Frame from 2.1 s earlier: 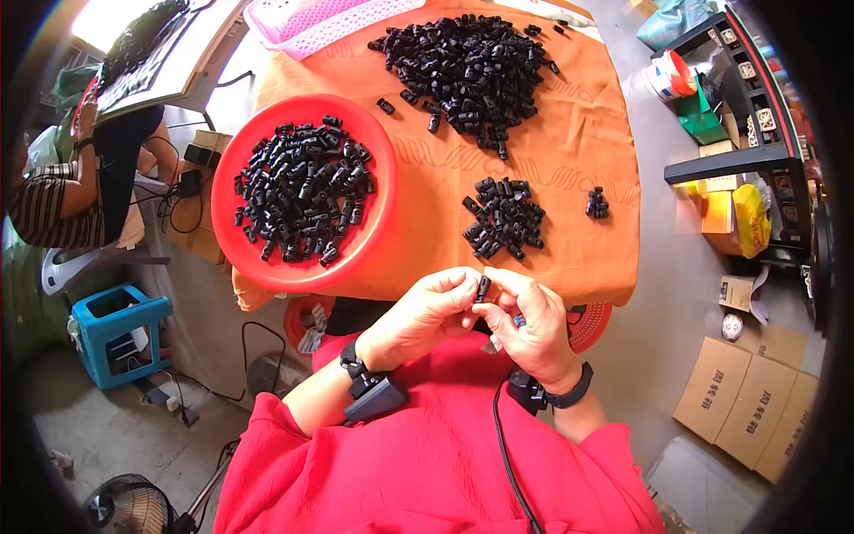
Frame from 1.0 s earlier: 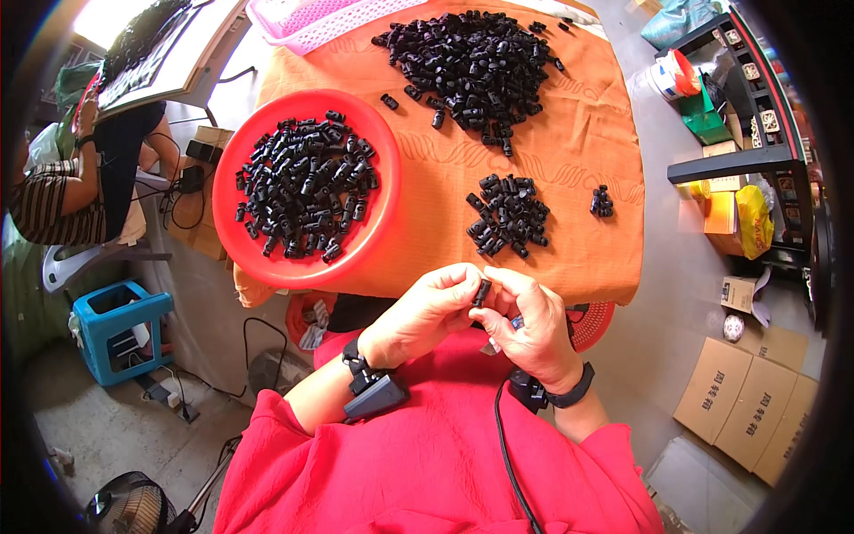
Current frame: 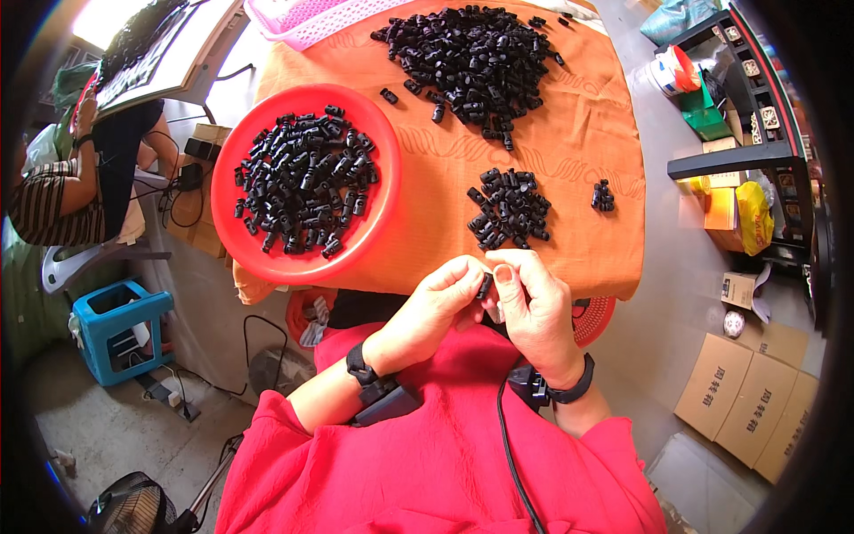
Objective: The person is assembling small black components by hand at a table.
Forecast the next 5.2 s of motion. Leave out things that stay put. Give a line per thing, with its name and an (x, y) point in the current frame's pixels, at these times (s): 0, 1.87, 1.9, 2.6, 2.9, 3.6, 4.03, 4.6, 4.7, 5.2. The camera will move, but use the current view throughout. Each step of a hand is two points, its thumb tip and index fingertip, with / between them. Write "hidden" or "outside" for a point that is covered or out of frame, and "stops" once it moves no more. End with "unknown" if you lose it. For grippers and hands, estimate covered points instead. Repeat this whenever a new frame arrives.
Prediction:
small black plastic component: hidden hidden hidden hidden hidden hidden hidden (467, 201) (472, 213) (497, 251)
small metal tool with blue handle: (500, 315) (486, 301) (486, 301) (501, 289) (489, 303) (505, 298) (525, 290) (536, 280) (533, 279) (518, 299)
left hand: (478, 268)/(489, 285) (476, 272)/(483, 288) (476, 273)/(484, 287) (478, 274)/(483, 288) (476, 272)/(483, 288) (470, 265)/(485, 280) (473, 210)/(481, 217) (469, 212)/(457, 198) (476, 223)/(465, 208) (492, 257)/(487, 243)
right hand: (496, 270)/(491, 267) (501, 264)/(500, 253) (501, 264)/(500, 253) (519, 253)/(517, 241) (503, 265)/(502, 253) (516, 254)/(510, 247) (535, 246)/(521, 246) (548, 237)/(534, 238) (542, 236)/(530, 233) (511, 253)/(501, 250)

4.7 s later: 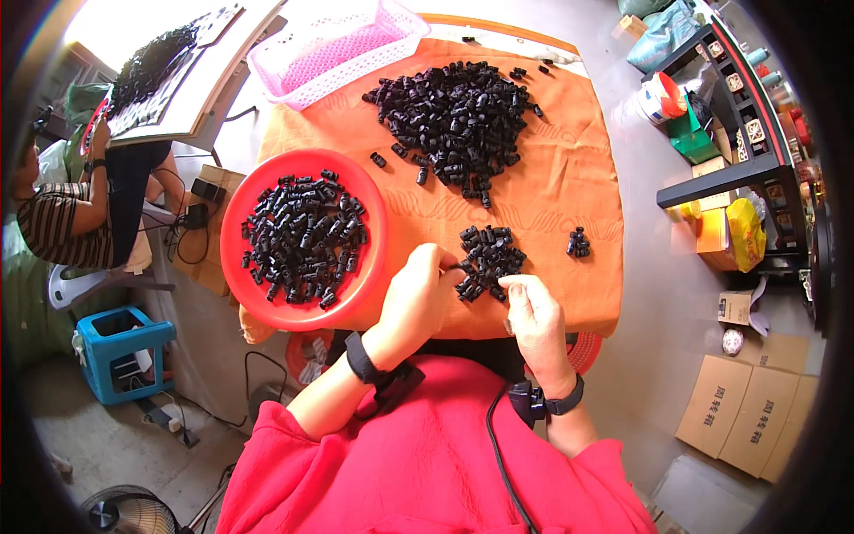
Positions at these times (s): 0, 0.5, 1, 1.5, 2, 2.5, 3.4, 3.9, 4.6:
small black plastic component: (452, 267) (471, 303) (470, 303) (465, 313) (473, 313) stops
small metal tool with blue handle: (508, 326) (492, 345) (479, 351) (478, 358) (486, 357) (487, 360) (484, 351) (472, 334) (471, 335)
left hand: (457, 276)/(446, 263) (466, 309)/(463, 296) (456, 293)/(474, 294) (460, 300)/(470, 308) (463, 308)/(471, 316) stops
right hand: (515, 286)/(505, 284) (484, 305)/(476, 301) (475, 317)/(483, 309) (459, 335)/(468, 299) (470, 324)/(477, 309) (482, 314)/(479, 315) (485, 305)/(481, 306) (486, 294)/(488, 293) (484, 295)/(485, 295)

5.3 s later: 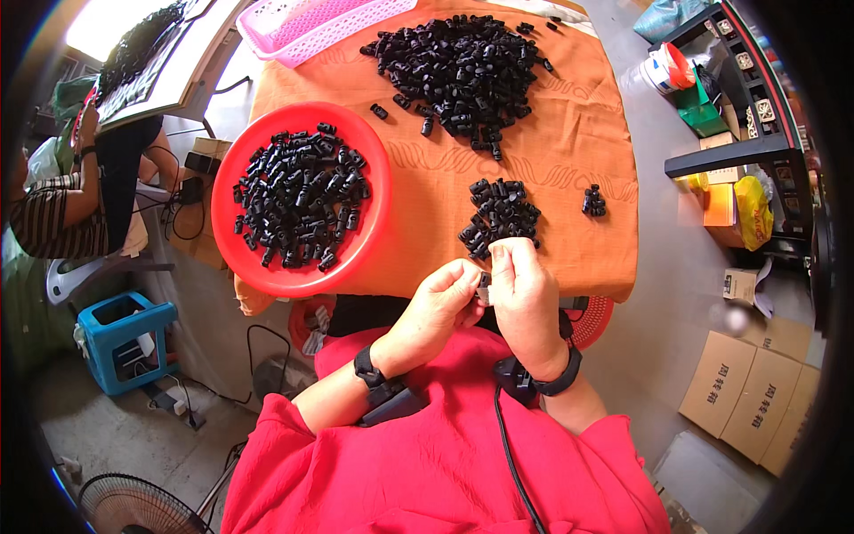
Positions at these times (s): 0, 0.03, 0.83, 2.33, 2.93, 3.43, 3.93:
small metal tool with blue handle: (486, 296) (486, 296) (491, 299) (492, 307) (496, 321) (515, 301) (518, 301)
left hand: (472, 271)/(478, 285) (472, 271)/(478, 285) (473, 271)/(479, 288) (468, 266)/(477, 283) (478, 276)/(485, 295) (344, 199)/(336, 197) (434, 236)/(437, 221)
right hand: (499, 252)/(498, 253) (499, 252)/(498, 253) (501, 254)/(502, 257) (489, 265)/(492, 260) (483, 280)/(486, 286) (511, 258)/(510, 268) (519, 258)/(516, 269)

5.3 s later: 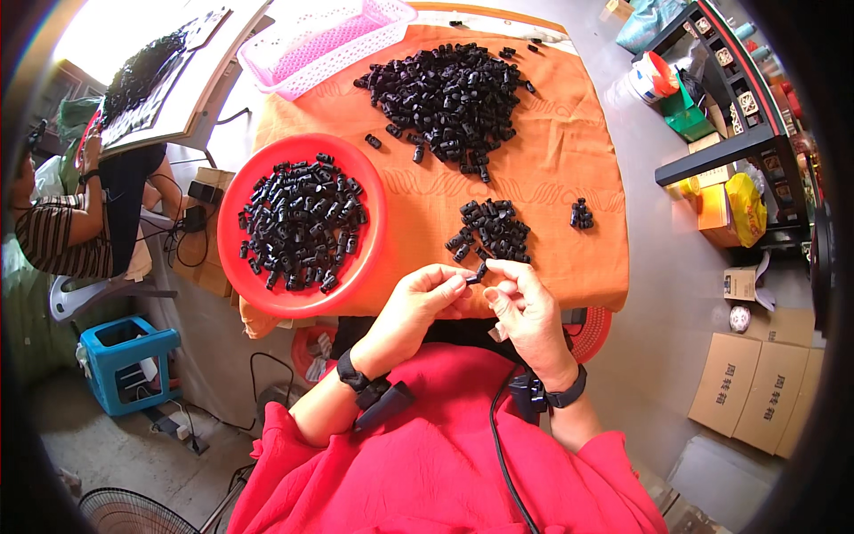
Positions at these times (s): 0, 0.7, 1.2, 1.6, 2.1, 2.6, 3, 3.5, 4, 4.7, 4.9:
small black plastic component: (476, 275) (478, 295) (478, 306) (479, 310) (478, 315) (474, 307) stops
small metal tool with blue handle: (499, 332) (498, 338) (495, 337) (494, 340) (495, 342) (490, 354) (490, 354) (490, 336) (476, 318) stops
left hand: (460, 278)/(470, 277) (471, 302)/(476, 291) (468, 300)/(478, 304) (473, 299)/(483, 311) (471, 300)/(481, 315) (464, 291)/(482, 302) (463, 292)/(483, 306) (459, 288)/(475, 302) (460, 289)/(471, 304) (461, 293)/(468, 308) unknown
right hand: (488, 292)/(491, 269) (491, 294)/(487, 285) (486, 296)/(488, 300) (488, 298)/(487, 303) (485, 302)/(486, 306) (468, 328)/(476, 295) (467, 329)/(474, 295) (483, 304)/(485, 280) (489, 279)/(488, 257) stops

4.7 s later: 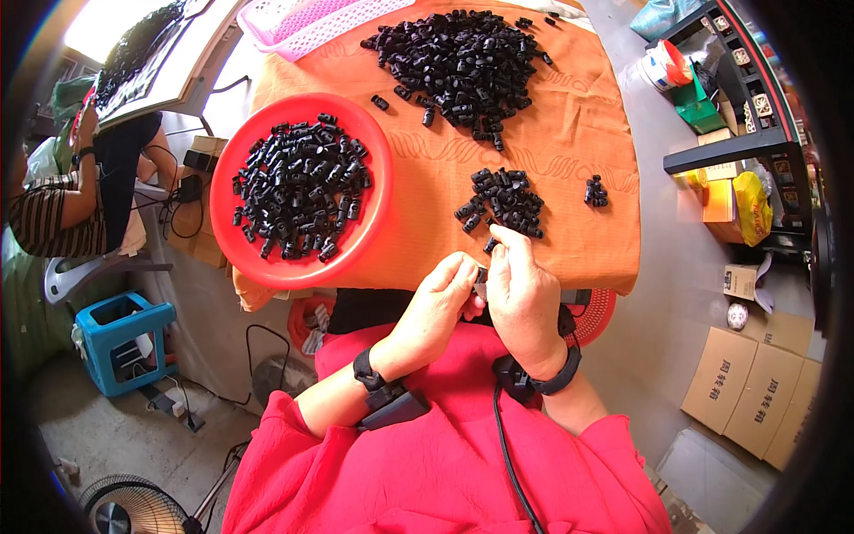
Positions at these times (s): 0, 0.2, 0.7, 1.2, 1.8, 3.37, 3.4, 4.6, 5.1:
small metal tool with blue handle: (482, 291) (480, 291) (480, 292) (480, 292) (502, 286) (480, 294) (480, 294) (483, 296) (501, 284)
right hand: (498, 253)/(498, 234) (496, 250)/(496, 233) (497, 256)/(496, 236) (500, 258)/(499, 237) (520, 248)/(517, 232) (498, 261)/(495, 241) (498, 260)/(496, 240) (499, 259)/(496, 245) (522, 243)/(516, 231)

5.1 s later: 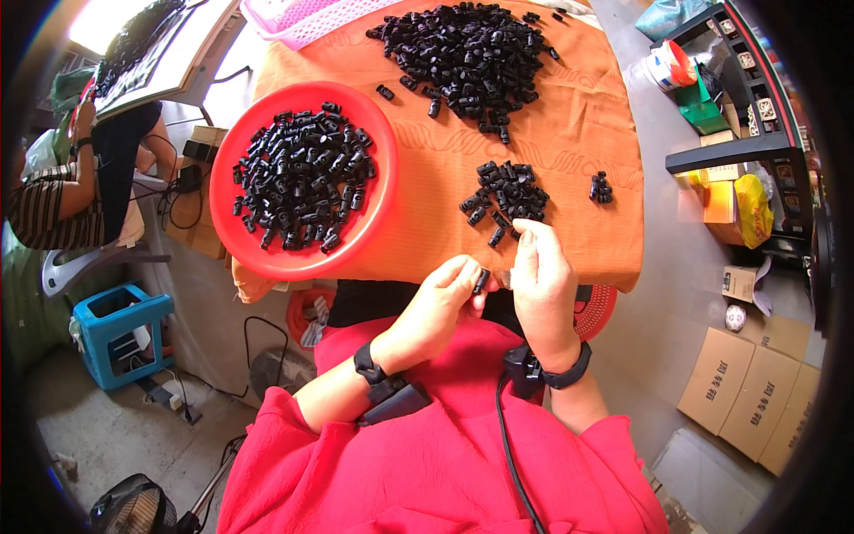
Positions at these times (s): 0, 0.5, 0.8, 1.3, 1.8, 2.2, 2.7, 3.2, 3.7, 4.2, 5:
small black plastic component: (480, 282) (480, 290) (465, 256) hidden hidden hidden hidden hidden hidden hidden hidden
small black plastic component: hidden hidden hidden (482, 217) (495, 245) (498, 263) (497, 258) (498, 259) (495, 262) (493, 269) (489, 271)
small metal tool with blue handle: (506, 279) (501, 315) (516, 293) (527, 284) (516, 296) (518, 301) (511, 317) (511, 320) (509, 322) (507, 327) (504, 327)
left hand: (477, 264)/(487, 283) (480, 275)/(480, 290) (458, 229)/(475, 238) (482, 228)/(467, 220) (485, 240)/(495, 253) (492, 254)/(492, 266) (486, 246)/(493, 256) (494, 249)/(501, 262) (488, 253)/(501, 267) (483, 256)/(492, 267) (484, 259)/(498, 275)
right hand: (527, 238)/(522, 225) (489, 276)/(494, 278) (516, 250)/(513, 262) (530, 242)/(529, 252) (510, 249)/(507, 235) (506, 257)/(506, 251) (490, 287)/(501, 248) (491, 282)/(502, 244) (489, 287)/(501, 245) (489, 291)/(499, 249) (486, 292)/(495, 252)

